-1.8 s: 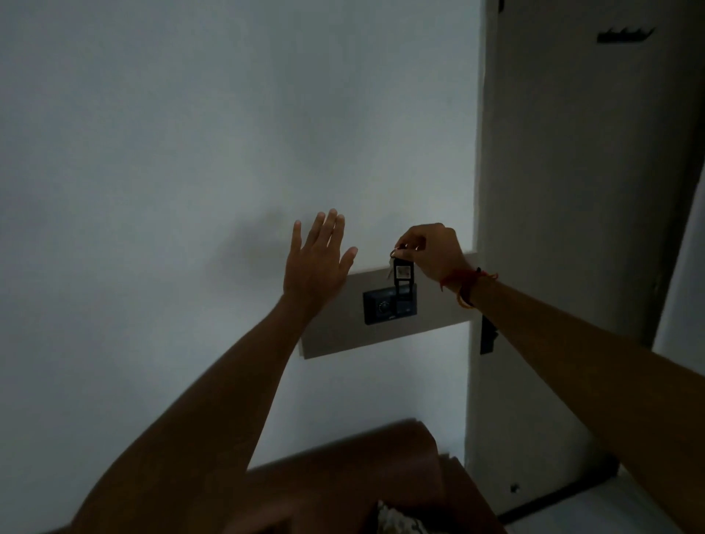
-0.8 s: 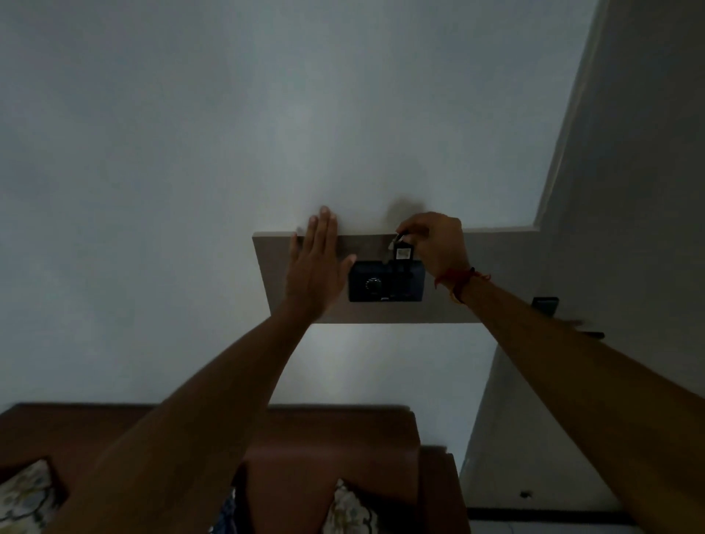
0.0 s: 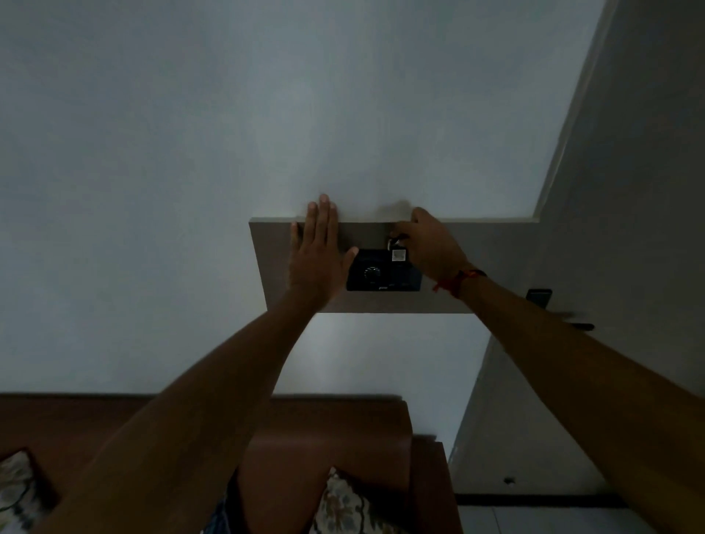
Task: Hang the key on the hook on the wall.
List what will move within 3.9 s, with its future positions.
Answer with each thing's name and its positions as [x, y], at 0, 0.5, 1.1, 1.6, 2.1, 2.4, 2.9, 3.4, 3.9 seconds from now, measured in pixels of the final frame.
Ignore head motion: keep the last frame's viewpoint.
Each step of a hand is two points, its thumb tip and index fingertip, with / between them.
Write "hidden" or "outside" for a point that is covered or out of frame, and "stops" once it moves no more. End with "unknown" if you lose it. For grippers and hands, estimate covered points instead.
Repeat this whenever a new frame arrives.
right hand: [406, 242]/[398, 237] [397, 254]/[401, 238] [397, 245]/[396, 236] [385, 240]/[386, 242] [416, 254]/[397, 234] [409, 247]/[400, 238] [405, 253]/[395, 233] [409, 257]/[402, 231] [418, 243]/[413, 246]

